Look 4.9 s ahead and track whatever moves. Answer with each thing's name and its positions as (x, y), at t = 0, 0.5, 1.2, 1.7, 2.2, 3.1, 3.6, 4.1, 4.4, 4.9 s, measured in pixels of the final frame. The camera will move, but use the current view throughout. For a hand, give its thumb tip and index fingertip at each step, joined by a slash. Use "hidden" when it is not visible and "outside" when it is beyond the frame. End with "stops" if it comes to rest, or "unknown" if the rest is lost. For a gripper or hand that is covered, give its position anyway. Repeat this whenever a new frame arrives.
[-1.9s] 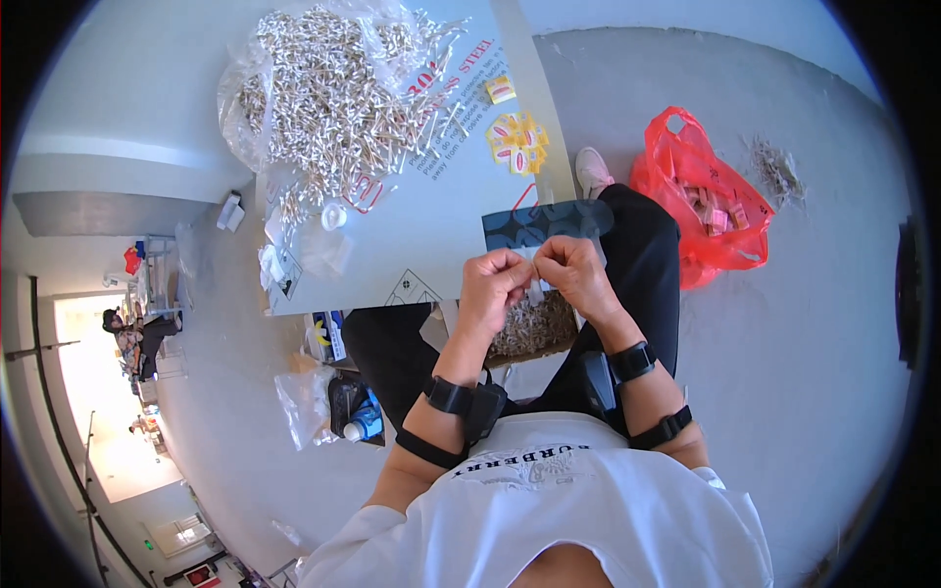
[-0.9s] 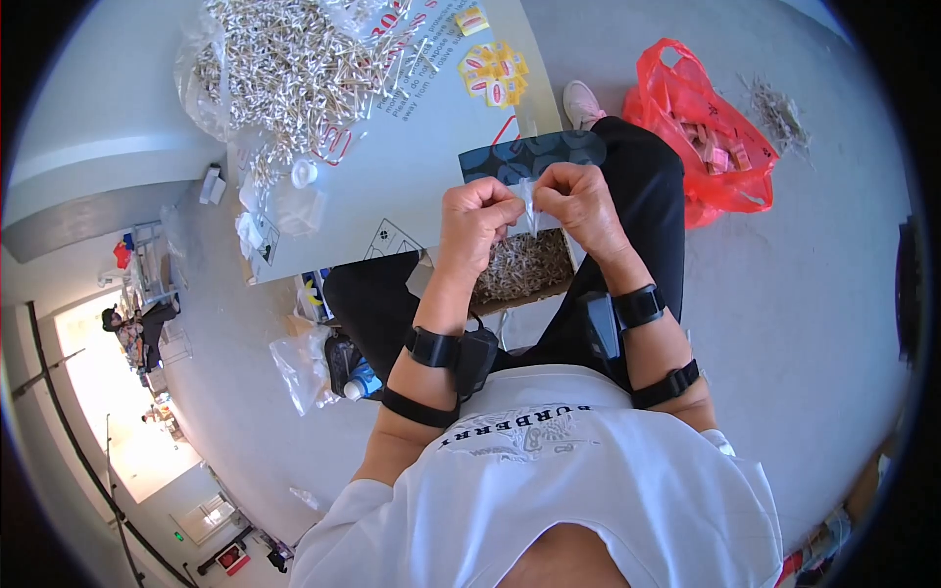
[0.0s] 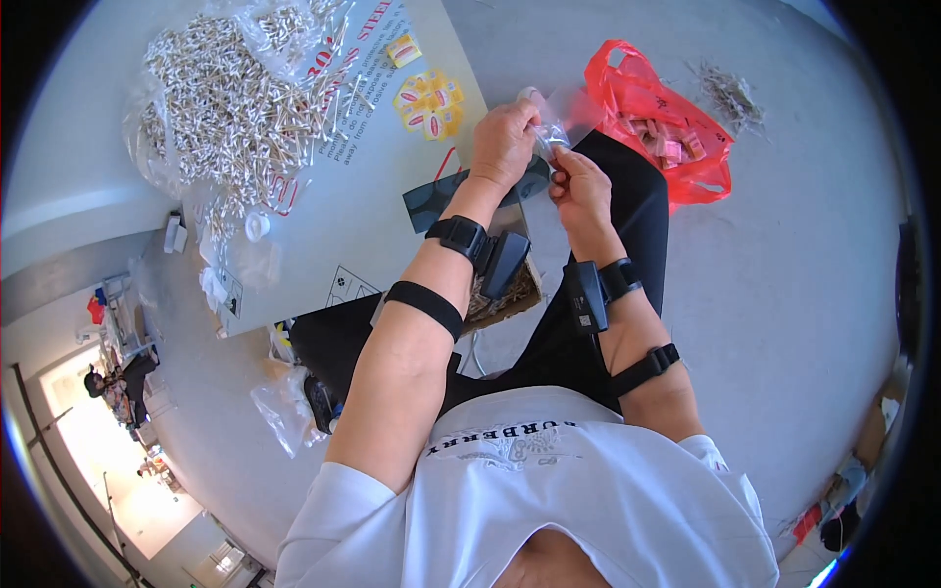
small clear plastic bag: (547, 123) (570, 137) (537, 167) (530, 174) (515, 176) stops
left hand: (537, 125)/(530, 119) (529, 145)/(533, 140) (502, 158)/(502, 159) (454, 154)/(445, 146) (316, 204)/(302, 194) (340, 115)/(311, 107) (321, 158)/(320, 146) (320, 181)/(305, 167) (357, 191)/(348, 179) (378, 179)/(359, 157)
right hand: (558, 145)/(554, 150) (555, 165)/(553, 171) (523, 193)/(532, 201) (523, 200)/(532, 205) (443, 225)/(456, 231) (405, 201)/(402, 192) (404, 199)/(400, 195) (408, 205)/(407, 201) (409, 203)/(403, 198) (406, 208)/(394, 181)

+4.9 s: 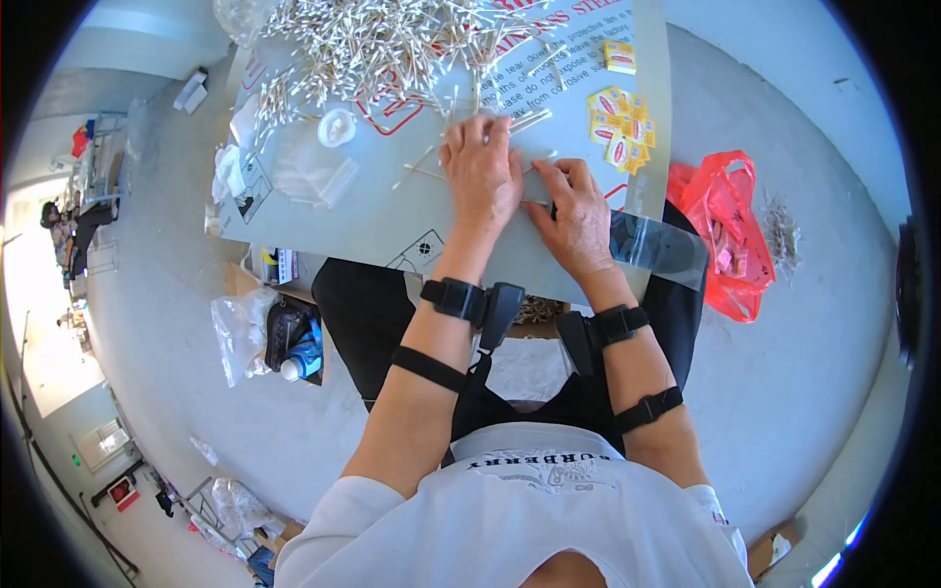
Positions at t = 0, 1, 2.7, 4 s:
bunch of cotton swabs: hidden (531, 210) (536, 217) (554, 217)
left hand: (515, 155)/(513, 122) (525, 218)/(523, 196) (447, 177)/(458, 163) (530, 233)/(538, 207)
right hand: (535, 205)/(542, 173) (547, 220)/(550, 179) (562, 232)/(566, 202) (583, 229)/(579, 194)

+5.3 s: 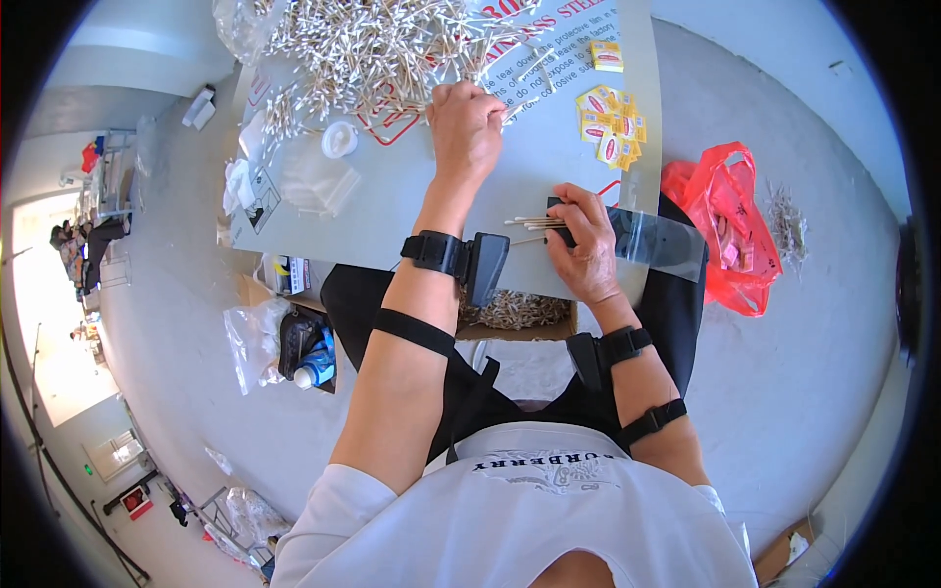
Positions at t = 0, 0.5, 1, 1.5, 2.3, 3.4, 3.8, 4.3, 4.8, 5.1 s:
left hand: (499, 117)/(499, 117) (516, 175)/(512, 174) (488, 118)/(487, 113) (484, 155)/(478, 156) (503, 183)/(499, 175) (485, 134)/(490, 126) (497, 110)/(501, 107) (522, 178)/(516, 175) (446, 132)/(432, 136) (433, 131)/(426, 136)

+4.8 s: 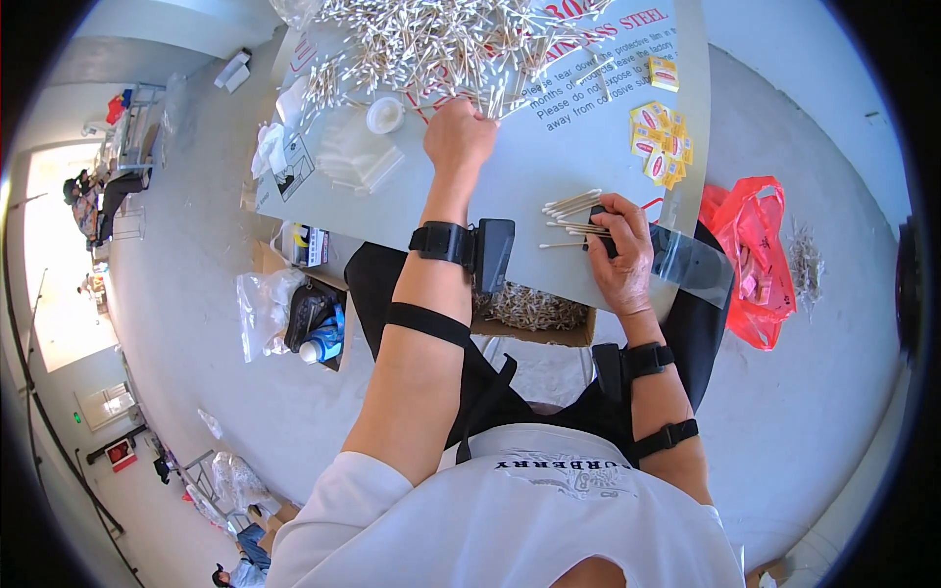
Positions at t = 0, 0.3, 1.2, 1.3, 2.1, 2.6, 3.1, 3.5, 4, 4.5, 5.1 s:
bunch of cotton swabs: (573, 218) (571, 217) (574, 219) (572, 217) (591, 212) (597, 219) (597, 221) (597, 231) (605, 222) (615, 229) (613, 229)
left hand: (495, 124)/(480, 126) (481, 121)/(473, 125) (510, 108)/(512, 101) (514, 119)/(516, 112) (592, 240)/(583, 188) (601, 251)/(605, 189) (588, 199)/(563, 151) (615, 278)/(609, 208) (574, 178)/(561, 141) (562, 172)/(575, 148) (615, 265)/(623, 204)
right hand: (599, 240)/(601, 222) (597, 239)/(600, 222) (599, 239)/(600, 223) (601, 235)/(603, 220) (626, 200)/(620, 181) (647, 207)/(634, 177) (658, 211)/(642, 180) (670, 223)/(652, 193) (667, 210)/(658, 183) (674, 216)/(669, 190) (632, 261)/(641, 217)

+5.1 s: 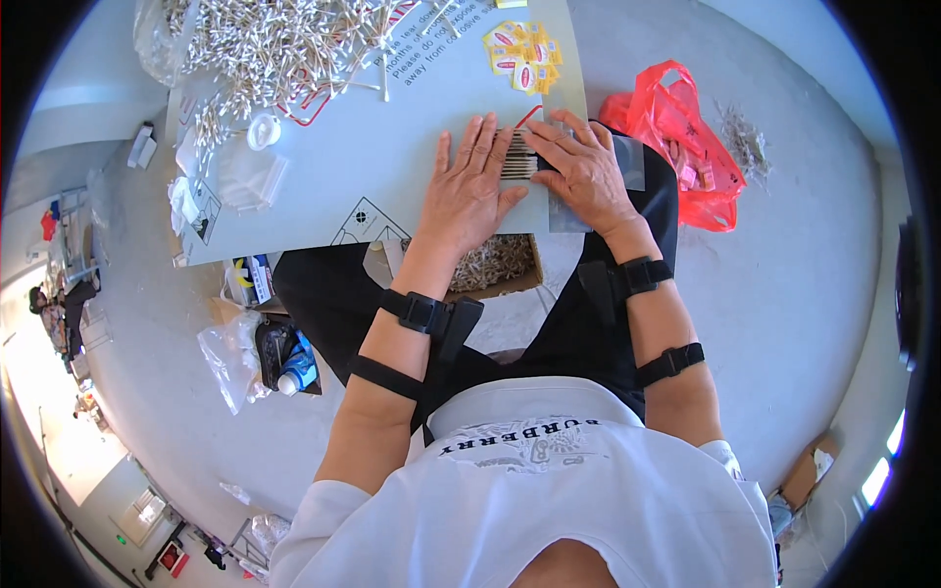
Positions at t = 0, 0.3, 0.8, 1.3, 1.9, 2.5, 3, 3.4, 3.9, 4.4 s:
small clear plastic bag: (620, 159) (587, 156) (584, 151) (577, 152) (585, 154) (585, 158) (592, 158) (580, 158) stops
bunch of cotton swabs: (506, 154) (505, 153) (516, 151) (527, 150) (544, 157) (549, 158) (559, 155) stops
right hand: (538, 179)/(529, 132) (565, 157)/(570, 139) (570, 156)/(580, 156) (565, 144)/(572, 139) (567, 143)/(575, 140) (560, 143)/(573, 149) (633, 138)/(649, 129) (592, 134)/(586, 143) stops

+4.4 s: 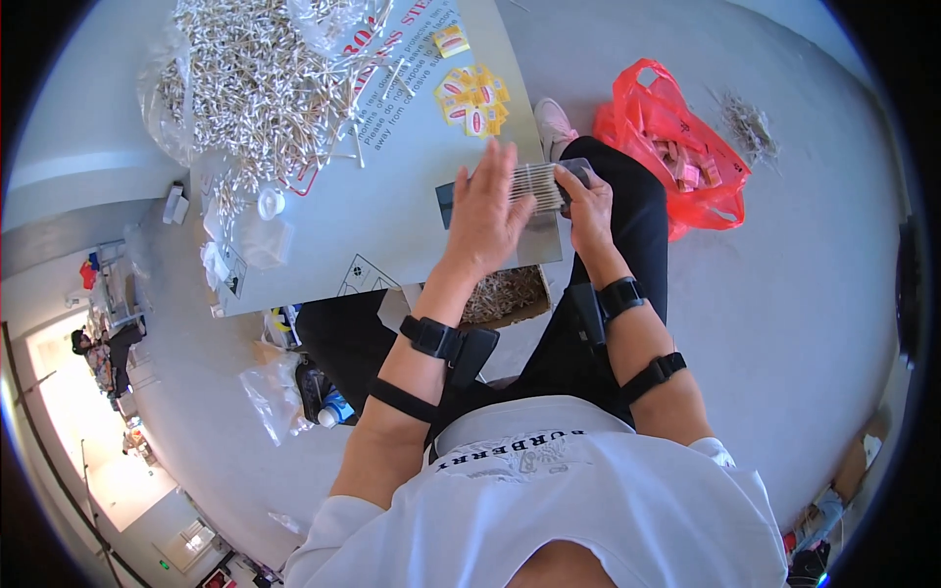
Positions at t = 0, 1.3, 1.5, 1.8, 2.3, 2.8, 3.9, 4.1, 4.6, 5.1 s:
yellow paper label: hidden hidden hidden hidden hidden hidden (491, 194) (499, 196) (513, 194) (522, 195)
left hand: (526, 196)/(503, 145) (516, 208)/(493, 167) (526, 224)/(494, 165) (534, 228)/(499, 165) (526, 223)/(471, 173) (489, 179)/(459, 146) (491, 187)/(494, 196) (491, 189)/(484, 200) (506, 187)/(496, 200) (508, 193)/(505, 207)

